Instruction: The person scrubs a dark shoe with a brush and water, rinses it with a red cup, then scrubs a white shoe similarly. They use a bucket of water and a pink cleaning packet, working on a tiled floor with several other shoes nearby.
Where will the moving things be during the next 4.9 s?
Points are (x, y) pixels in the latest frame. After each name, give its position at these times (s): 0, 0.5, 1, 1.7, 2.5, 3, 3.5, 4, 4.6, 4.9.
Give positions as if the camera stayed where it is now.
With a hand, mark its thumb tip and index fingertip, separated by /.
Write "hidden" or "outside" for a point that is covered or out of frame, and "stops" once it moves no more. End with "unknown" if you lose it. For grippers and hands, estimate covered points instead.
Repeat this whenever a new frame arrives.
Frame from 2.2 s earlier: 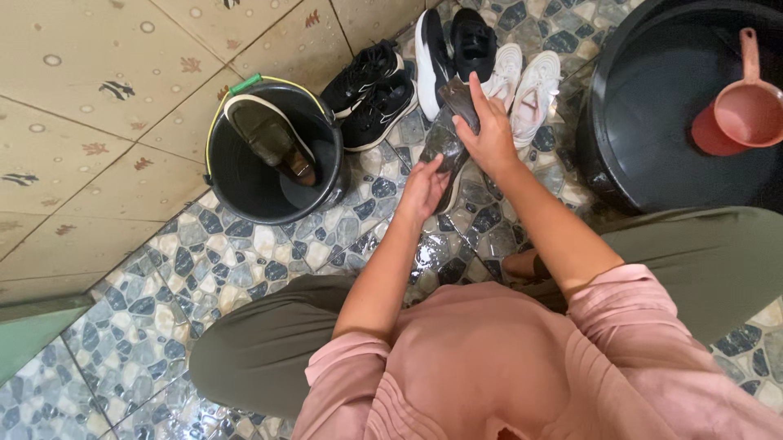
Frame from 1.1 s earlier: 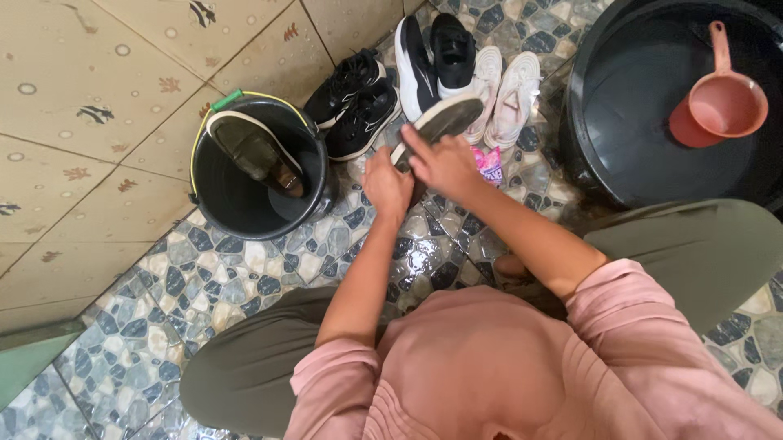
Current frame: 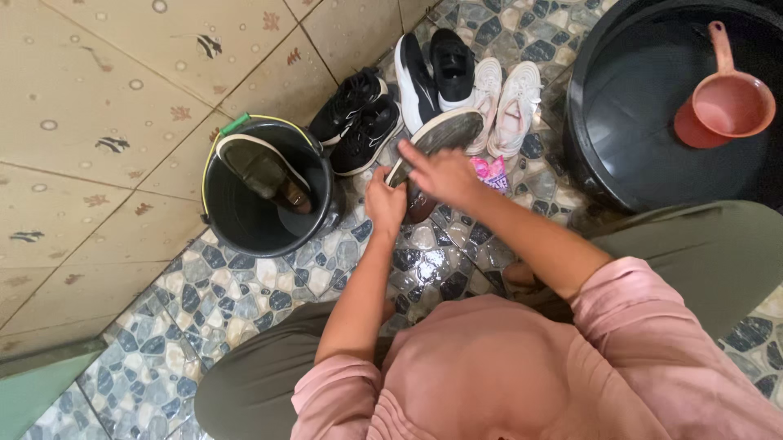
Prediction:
dark olive shoe with white sole: (436, 142) (422, 159) (436, 165) (431, 184) (431, 195) (417, 202) (426, 196) (416, 186) (426, 190) (424, 185)
dark scrub brush with white bristles: (411, 160) (446, 110) (463, 83) (434, 143) (426, 145) (413, 163) (422, 159) (422, 166) (396, 185) (396, 190)
left hand: (401, 178)/(390, 168) (399, 186)/(387, 177) (428, 199)/(403, 156) (417, 168)/(412, 136) (429, 184)/(414, 131) (424, 177)/(412, 137) (407, 181)/(406, 161) (398, 192)/(400, 169) (392, 197)/(387, 177) (385, 198)/(385, 178)
right hand: (424, 159)/(417, 128) (442, 134)/(442, 104) (472, 94)/(480, 69) (440, 142)/(443, 120) (426, 156)/(441, 121) (414, 169)/(418, 132) (425, 160)/(425, 144) (414, 173)/(416, 154) (405, 193)/(406, 170) (410, 189)/(410, 170)

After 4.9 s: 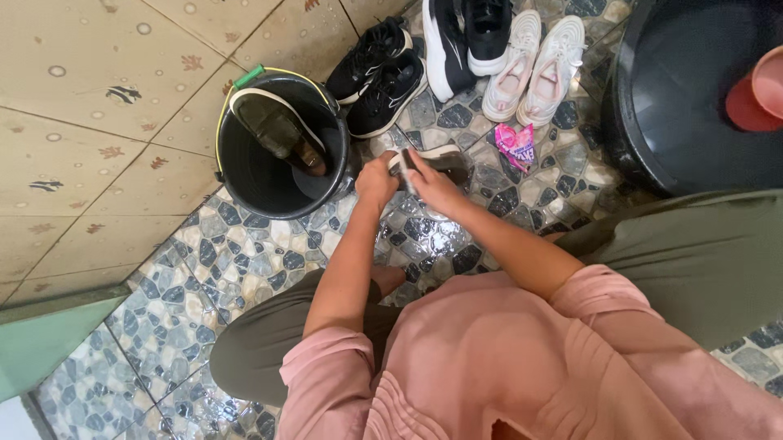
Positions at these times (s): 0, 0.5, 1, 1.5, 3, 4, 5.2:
dark olive shoe with white sole: (438, 165) (422, 175) (438, 149) (451, 128) (432, 192) (431, 152) (448, 169)
dark scrub brush with white bristles: (407, 169) (445, 174) (444, 145) (517, 99) (421, 106) (461, 124) (444, 142)
left hand: (396, 177)/(397, 155) (399, 169)/(401, 151) (412, 163)/(410, 145) (417, 164)/(412, 143) (409, 125)/(403, 104) (430, 162)/(410, 119) (436, 147)/(419, 122)
right hand: (423, 169)/(424, 148) (431, 171)/(439, 149) (443, 151)/(453, 119) (519, 99)/(531, 88) (418, 135)/(435, 87) (470, 118)/(466, 101) (447, 154)/(465, 112)

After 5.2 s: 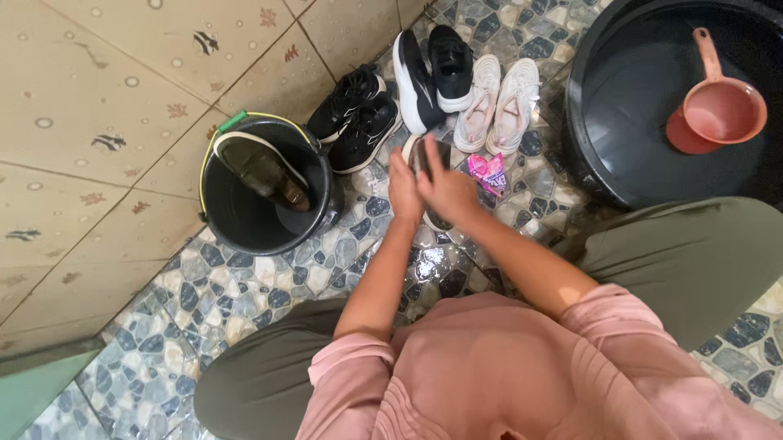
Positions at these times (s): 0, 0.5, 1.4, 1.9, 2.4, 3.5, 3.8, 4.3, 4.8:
dark olive shoe with white sole: (428, 183) (408, 163) (391, 175) (432, 174) (418, 187) (419, 161) (406, 199) (401, 195) (401, 202)
dark scrub brush with white bristles: (422, 159) (424, 154) (403, 184) (402, 175) (449, 180) (452, 155) (436, 135) (419, 175) (398, 171)
left hand: (415, 164)/(397, 142) (419, 181)/(386, 139) (402, 192)/(369, 162) (408, 186)/(379, 158) (393, 194)/(375, 158) (387, 178)/(385, 136) (393, 167)/(395, 147) (382, 161)/(395, 164) (374, 156)/(408, 158)
right hand: (426, 169)/(439, 130) (425, 148)/(426, 135) (411, 187)/(413, 167) (407, 184)/(409, 151) (442, 179)/(450, 160) (454, 151)/(466, 131) (442, 139)/(450, 115) (418, 188)/(423, 152) (401, 183)/(408, 150)

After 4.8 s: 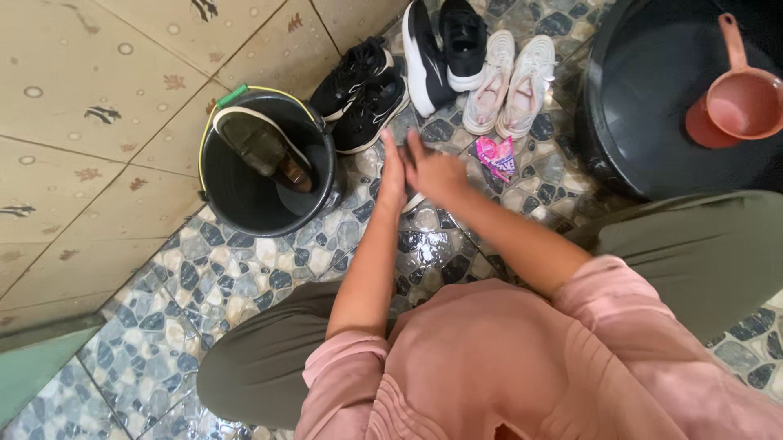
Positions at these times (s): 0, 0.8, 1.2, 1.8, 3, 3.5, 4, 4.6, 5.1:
dark olive shoe with white sole: (410, 186) (441, 173) (429, 158) (433, 159) (424, 165) (423, 180) (445, 170) (449, 137) (433, 132)
dark scrub brush with white bristles: (409, 153) (456, 154) (431, 153) (422, 155) (434, 148) (446, 147) (459, 168) (432, 150) (441, 96)
left hand: (384, 136)/(419, 139) (430, 148)/(435, 150) (411, 166)/(414, 169) (401, 168)/(404, 170) (409, 181)/(409, 167) (402, 182)/(398, 174) (429, 176)/(428, 180) (428, 163)/(431, 142) (426, 149)/(428, 128)
right hand: (411, 166)/(420, 131) (457, 126)/(458, 134) (424, 161)/(436, 140) (422, 170)/(431, 148) (430, 163)/(430, 136) (447, 155)/(457, 126) (455, 179)/(466, 159) (435, 158)/(437, 117) (432, 126)/(433, 88)

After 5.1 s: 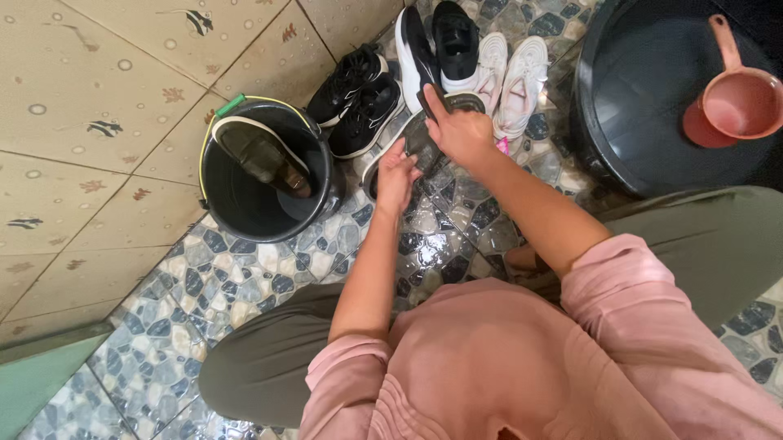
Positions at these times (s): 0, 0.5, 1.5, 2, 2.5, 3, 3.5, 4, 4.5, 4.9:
dark olive shoe with white sole: (422, 141) (406, 142) (411, 117) (410, 151) (424, 189) (427, 172) (420, 160) (442, 145) stops
dark scrub brush with white bristles: (427, 105) (436, 94) (475, 82) (498, 112) (443, 123) hidden hidden hidden hidden hidden
left hand: (417, 158)/(417, 137) (406, 158)/(398, 138) (395, 156)/(392, 130) (394, 159)/(393, 142) (411, 169)/(427, 163) (419, 166)/(427, 158) (409, 146)/(397, 133) (476, 115)/(470, 100) (635, 76)/(649, 47) (627, 84)/(641, 57)
right hand: (421, 136)/(419, 98) (426, 121)/(434, 79) (467, 102)/(489, 67) (492, 125)/(498, 95) (445, 132)/(450, 109) (437, 150)/(439, 142) (446, 152)/(443, 136) (480, 97)/(479, 90) (686, 96)/(700, 87) (679, 70)/(689, 54)

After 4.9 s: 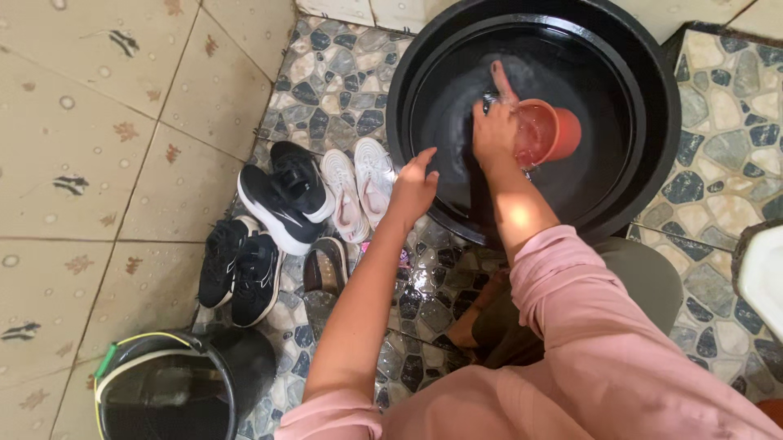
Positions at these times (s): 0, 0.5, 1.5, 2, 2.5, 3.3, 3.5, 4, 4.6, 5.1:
dark olive shoe with white sole: (324, 284) (324, 284) (315, 327) (331, 304) (326, 288) (325, 281) (326, 276) (309, 251) (355, 205) (294, 255)
red plastic cup with handle: (543, 132) (500, 145) (272, 297) (311, 268) (326, 212) (248, 215) (229, 229) (259, 175) (477, 129) (339, 137)
left hand: (436, 171)/(433, 146) (433, 170)/(433, 144) (273, 307)/(257, 272) (295, 278)/(297, 271) (343, 248)/(335, 237) (313, 273)/(308, 261) (307, 259)/(298, 250) (275, 238)/(272, 227) (333, 187)/(327, 176) (258, 259)/(257, 246)
right hand: (484, 119)/(485, 102) (518, 128)/(523, 126) (304, 233)/(298, 213) (335, 257)/(362, 239) (338, 205)/(359, 185) (282, 231)/(282, 227) (273, 247)/(268, 238) (265, 187)/(256, 182) (473, 153)/(488, 146) (366, 174)/(368, 170)

